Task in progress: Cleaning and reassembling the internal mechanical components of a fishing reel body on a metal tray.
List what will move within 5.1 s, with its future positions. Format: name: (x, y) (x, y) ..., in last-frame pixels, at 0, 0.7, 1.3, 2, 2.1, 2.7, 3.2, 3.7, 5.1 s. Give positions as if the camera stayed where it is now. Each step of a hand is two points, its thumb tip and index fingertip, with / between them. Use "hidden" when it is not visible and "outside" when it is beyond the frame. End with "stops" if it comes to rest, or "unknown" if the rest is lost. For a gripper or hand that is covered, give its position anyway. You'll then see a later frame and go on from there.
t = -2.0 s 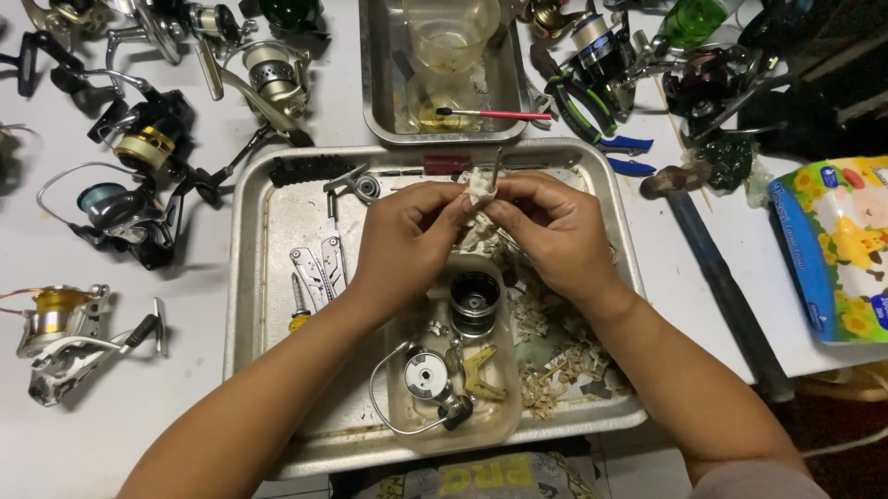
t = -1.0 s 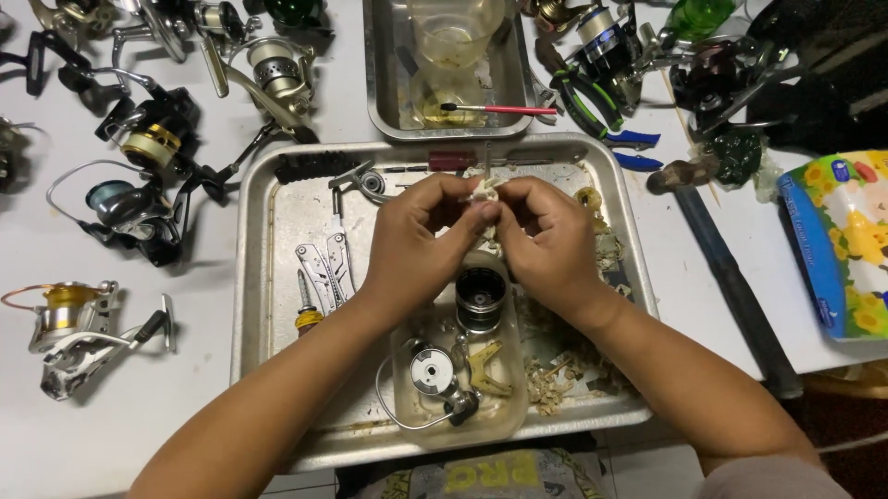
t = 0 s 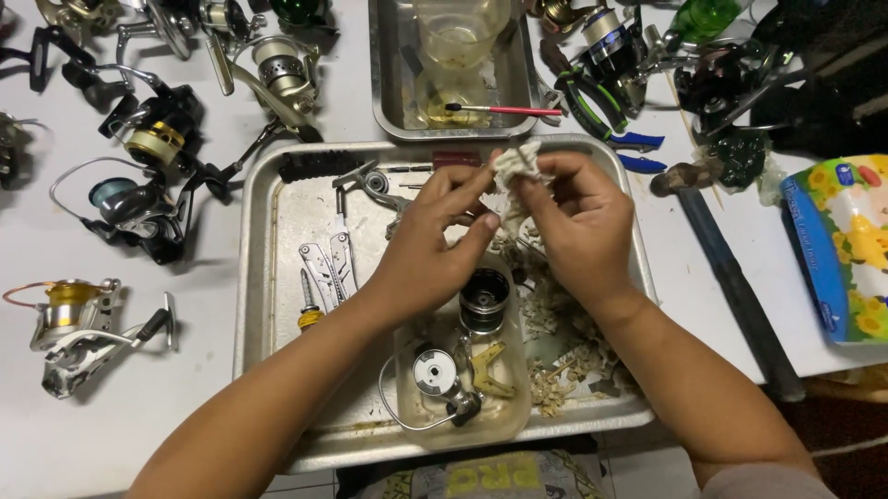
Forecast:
crumpled white tissue: (515, 169) (495, 192) (497, 174) (533, 155) (514, 169) (500, 163) (476, 192) (470, 207) (473, 213)
thin metal reel shaft: (492, 169) (477, 182) hidden hidden hidden (487, 170) (473, 178) (438, 145) (462, 170)
left hand: (493, 218)/(496, 161) (497, 266)/(503, 131) (482, 261)/(517, 176) (482, 255)/(528, 179) (496, 243)/(520, 185) (427, 184)/(487, 140) (476, 189)/(490, 155) (455, 165)/(459, 153) (471, 193)/(452, 130)
right hand: (520, 182)/(529, 165) (497, 205)/(493, 195) (503, 192)/(503, 180) (542, 173)/(540, 159) (519, 188)/(523, 172) (504, 190)/(500, 173) (489, 200)/(473, 191) (496, 194)/(480, 171) (497, 208)/(500, 209)

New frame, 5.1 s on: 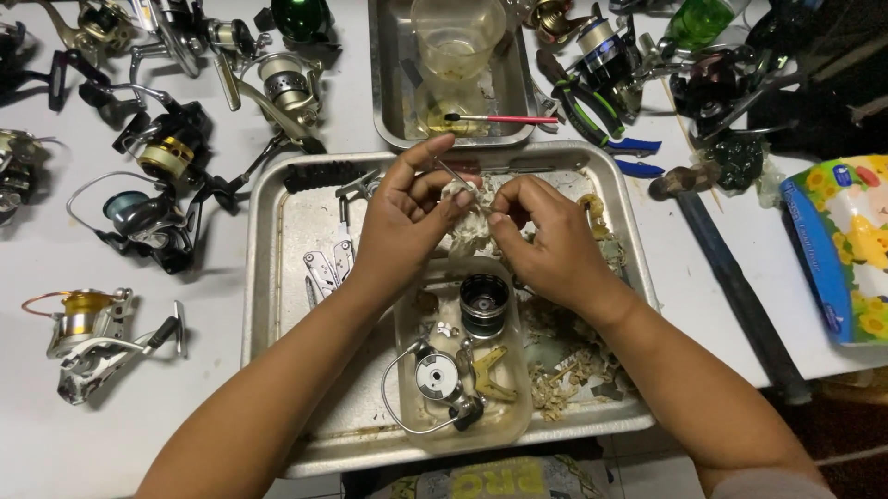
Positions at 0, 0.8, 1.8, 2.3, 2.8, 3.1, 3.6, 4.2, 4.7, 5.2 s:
crumpled white tissue: (469, 219) (460, 218) (441, 201) (433, 197) (439, 202) (439, 205) (431, 202) (469, 192) (501, 139) (558, 302)
thin metal reel shaft: (458, 177) (453, 176) (477, 190) (478, 187) (489, 189) (488, 190) (484, 194) (536, 187) (627, 184) (637, 164)
left hand: (466, 200)/(447, 139) (454, 196)/(429, 127) (438, 180)/(386, 114) (431, 172)/(381, 106) (439, 183)/(409, 126) (442, 184)/(421, 134) (440, 185)/(429, 157) (468, 188)/(483, 158) (512, 152)/(535, 124) (570, 294)/(594, 276)
right hand: (493, 214)/(497, 214) (490, 223)/(484, 221) (502, 203)/(493, 218) (507, 199)/(497, 199) (530, 186)/(518, 205) (519, 192)/(515, 204) (519, 193)/(515, 209) (576, 175)/(562, 214) (680, 200)/(689, 220) (680, 175)/(667, 190)

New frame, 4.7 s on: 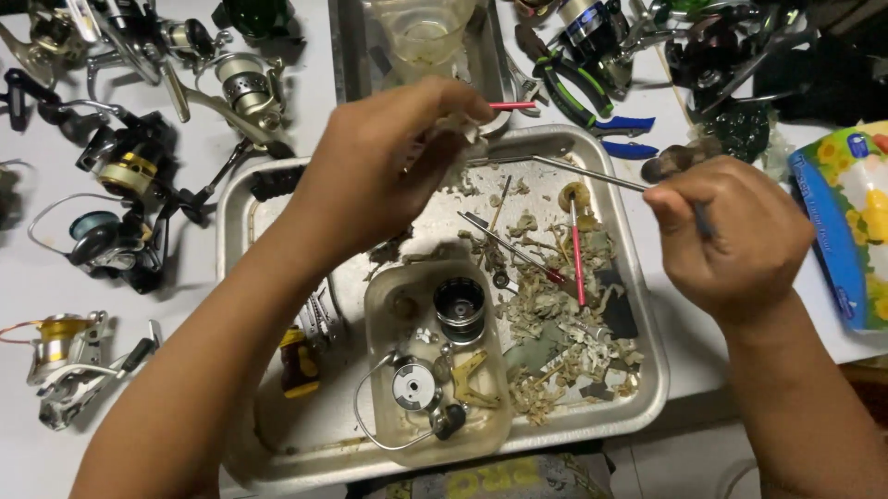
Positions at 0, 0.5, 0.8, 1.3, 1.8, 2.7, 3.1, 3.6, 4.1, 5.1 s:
crumpled white tissue: (451, 136) (536, 305) stops
thin metal reel shaft: (597, 175) (614, 147) (637, 87) (520, 102) (500, 131) (496, 151) (501, 163) (464, 185) (453, 185) (446, 193)
grey metal reel body: (388, 247) (388, 247) (388, 247) (388, 228) (393, 230) (339, 150) (369, 171) (387, 179) (391, 173) (378, 168)
left hand: (462, 150)/(477, 120) (539, 297)/(565, 276) (368, 224)/(389, 193) (377, 268)/(412, 214) (368, 272)/(401, 216) (358, 181)/(371, 142) (378, 152)/(397, 170) (377, 174)/(401, 172) (379, 165)/(399, 156) (367, 187)/(369, 146)
right hand: (652, 191)/(666, 210) (660, 159)/(647, 175) (643, 121)/(638, 134) (552, 140)/(542, 124) (532, 168)/(515, 147) (530, 178)/(516, 162) (532, 177)/(521, 163) (510, 187)/(504, 178) (504, 192)/(490, 190) (487, 223)/(480, 223)

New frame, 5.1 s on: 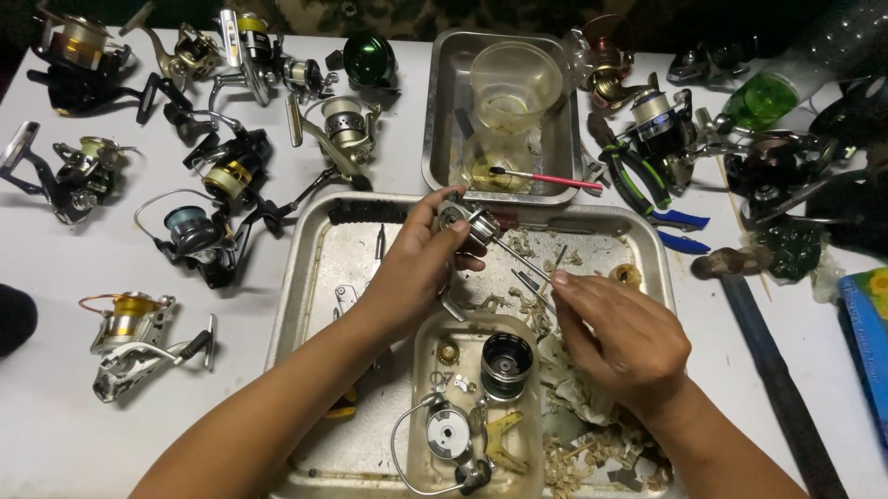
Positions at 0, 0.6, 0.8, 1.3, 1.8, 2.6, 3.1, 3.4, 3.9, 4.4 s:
thin metal reel shaft: (523, 259) (532, 254) (530, 255) (521, 234) (517, 238) (510, 234) (526, 218) (513, 221) (505, 223) (508, 230)
grey metal reel body: (465, 225) (470, 223) (467, 226) (446, 210) (441, 217) (428, 217) (444, 195) (434, 197) (433, 202) (433, 204)
red-handled small brush: (545, 177) (545, 177) (545, 177) (545, 177) (541, 178) (703, 132) (666, 175) (575, 177) stops
red-handled small brush: (620, 350) (620, 350) (620, 350) (620, 350) (620, 350) (620, 350) (620, 350) (620, 350) (620, 350) (626, 303)
left hand: (454, 240)/(456, 202) (472, 239)/(454, 191) (473, 241)/(455, 194) (449, 227)/(430, 178) (449, 233)/(434, 175) (440, 234)/(421, 168) (455, 213)/(437, 143) (444, 213)/(433, 143) (439, 217)/(426, 147) (441, 221)/(430, 154)
right hand: (556, 294)/(552, 294) (559, 271)/(553, 267) (558, 268)/(551, 265) (556, 259)/(557, 231) (579, 180)/(581, 158) (703, 152)/(712, 129) (694, 200)/(686, 171) (600, 187)/(586, 167) (625, 180)/(626, 158) (636, 332)/(622, 320)

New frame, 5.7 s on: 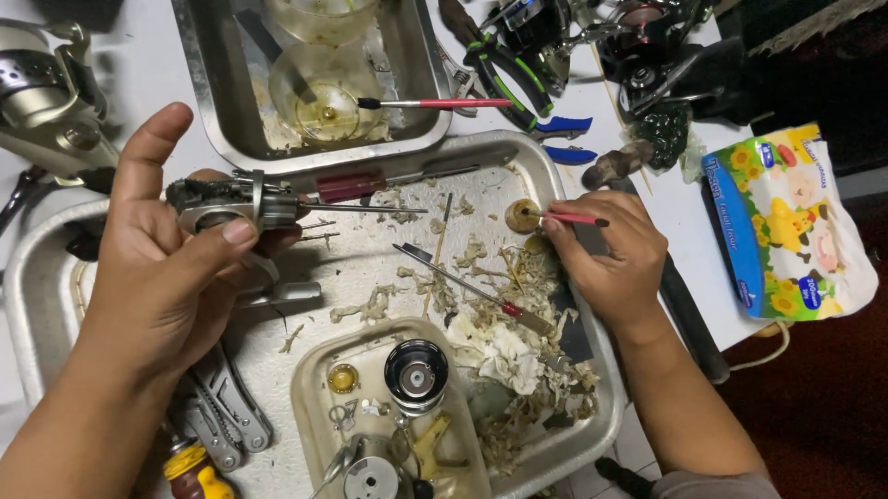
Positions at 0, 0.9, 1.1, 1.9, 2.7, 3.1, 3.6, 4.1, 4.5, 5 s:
thin metal reel shaft: (365, 208) (365, 210) (364, 210) (381, 224) (382, 224) (380, 224) (386, 218) (372, 217) (377, 222) (383, 220)
grey metal reel body: (236, 204) (235, 204) (237, 205) (262, 211) (261, 208) stops
red-handled small brush: (569, 218) (583, 204) (602, 193) (450, 160) (439, 159) (481, 161) (501, 181) (459, 201) (459, 201) (509, 174)
right hand: (545, 217)/(555, 209) (569, 206)/(575, 191) (587, 199)/(592, 182) (415, 186)/(422, 156) (398, 188)/(398, 166) (452, 176)/(455, 155) (478, 213)/(477, 206) (427, 225)/(433, 219) (433, 230)/(437, 226) (496, 200)/(488, 193)

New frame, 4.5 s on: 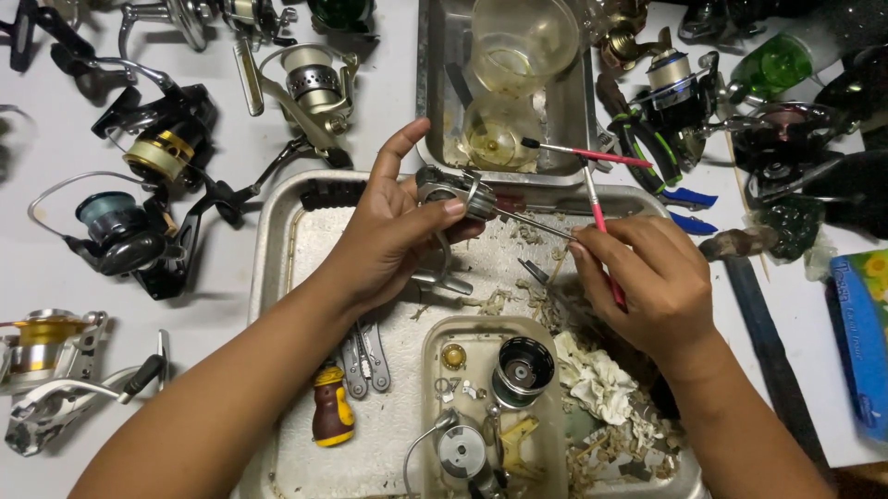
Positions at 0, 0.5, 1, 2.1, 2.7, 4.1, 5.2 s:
red-handled small brush: (601, 226) (649, 214) (609, 234) (591, 244) (621, 237) (618, 224) (630, 204)
right hand: (577, 242)/(581, 239) (636, 231)/(629, 224) (594, 233)/(585, 231) (570, 235)/(565, 235) (601, 230)/(596, 232) (597, 240)/(597, 232) (611, 226)/(612, 213)

